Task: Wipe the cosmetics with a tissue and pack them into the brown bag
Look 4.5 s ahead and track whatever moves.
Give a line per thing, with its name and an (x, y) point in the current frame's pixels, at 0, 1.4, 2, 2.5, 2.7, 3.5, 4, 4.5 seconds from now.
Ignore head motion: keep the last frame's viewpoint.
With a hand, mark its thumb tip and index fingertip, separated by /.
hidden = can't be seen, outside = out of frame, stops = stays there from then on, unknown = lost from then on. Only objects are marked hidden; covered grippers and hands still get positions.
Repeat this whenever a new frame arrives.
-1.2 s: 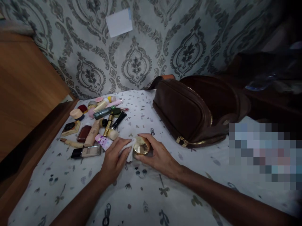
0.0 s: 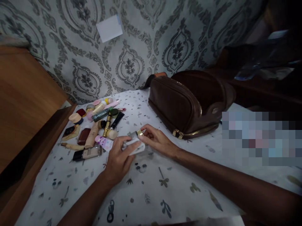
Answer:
white tissue: (137, 147) (131, 142) (133, 139) (135, 146) (135, 146) (124, 139) (122, 140) (125, 142)
frosted jar with gold lid: (141, 139) (139, 146) (139, 138) (139, 132) (140, 132) (137, 146) (137, 141) (137, 143)
left hand: (131, 150)/(139, 142) (129, 145)/(133, 136) (130, 147)/(136, 136) (128, 149)/(138, 145) (127, 147)/(135, 144) (121, 142)/(126, 139) (121, 141)/(124, 139) (122, 143)/(127, 140)
right hand: (138, 136)/(139, 134) (144, 150)/(137, 136) (142, 147)/(140, 133) (144, 127)/(144, 135) (146, 125)/(146, 134) (139, 140)/(139, 144) (143, 133)/(143, 142) (142, 136)/(142, 143)

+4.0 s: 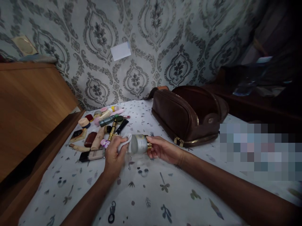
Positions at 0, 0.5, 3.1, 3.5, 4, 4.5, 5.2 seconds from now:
white tissue: (126, 143) (130, 144) hidden hidden (133, 156) (132, 158) (129, 162)

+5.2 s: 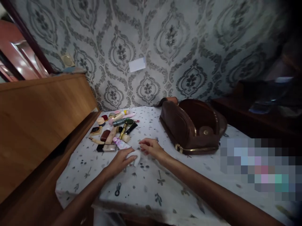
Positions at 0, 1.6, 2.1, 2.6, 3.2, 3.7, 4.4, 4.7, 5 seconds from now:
white tissue: (135, 156) hidden hidden (133, 148) (134, 146) (131, 147) (132, 144) stops
frosted jar with gold lid: (112, 116) hidden hidden (143, 145) (143, 147) (141, 145) (141, 145) (142, 143) (142, 142)
right hand: (140, 145)/(138, 144) (139, 154)/(135, 153) (139, 145)/(137, 138) (141, 142)/(142, 136) (138, 155)/(139, 142) (139, 152)/(140, 141) (138, 152)/(140, 140) (139, 148)/(141, 139) (142, 141)/(140, 139)

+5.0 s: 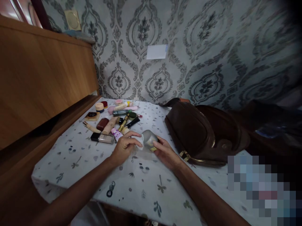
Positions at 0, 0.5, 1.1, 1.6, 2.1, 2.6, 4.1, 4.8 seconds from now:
white tissue: (139, 142) (137, 142) (147, 144) (144, 141) (137, 144) (130, 149) (135, 148) (133, 144)
frosted jar with gold lid: (150, 141) (149, 145) (151, 144) (146, 145) (145, 149) (144, 144) hidden (148, 144)
left hand: (134, 142)/(143, 148) (133, 140)/(140, 143) (142, 148)/(152, 142) (141, 141)/(146, 137) (140, 138)/(138, 145) (140, 137)/(136, 144) (143, 141)/(141, 140) (139, 136)/(140, 136)
right hand: (152, 140)/(146, 136) (146, 149)/(145, 139) (145, 149)/(145, 134) (147, 149)/(146, 135) (150, 158)/(146, 142) (151, 150)/(147, 138) unknown

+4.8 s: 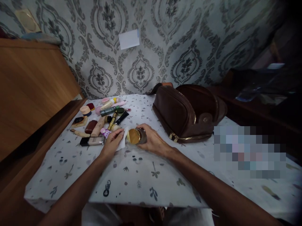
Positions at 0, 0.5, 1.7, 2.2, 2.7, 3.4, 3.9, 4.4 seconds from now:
white tissue: (122, 140) (126, 136) (130, 138) (125, 134) (126, 135) (136, 142) (128, 137) (130, 138)
frosted jar with gold lid: (136, 136) (135, 141) (140, 134) (138, 136) (136, 140) (142, 143) (135, 141) (138, 137)
left hand: (125, 131)/(128, 130) (126, 133)/(130, 131) (129, 144)/(134, 144) (125, 137)/(128, 137) (123, 136)/(127, 134) (133, 145)/(140, 141) (126, 135)/(128, 133) (129, 138)/(128, 136)
right hand: (137, 144)/(135, 129) (135, 148)/(130, 135) (137, 146)/(136, 131) (137, 148)/(134, 132) (135, 150)/(129, 131) (135, 148)/(129, 135) (132, 150)/(129, 133) (133, 148)/(133, 133)

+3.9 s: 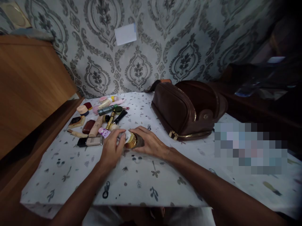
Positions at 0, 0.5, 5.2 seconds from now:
white tissue: (126, 136) (128, 137) (123, 149)
left hand: (124, 134)/(126, 132) (127, 138)/(127, 135) (119, 143)/(123, 139)
right hand: (131, 150)/(127, 132) (132, 147)/(132, 132) (179, 107)/(176, 102)

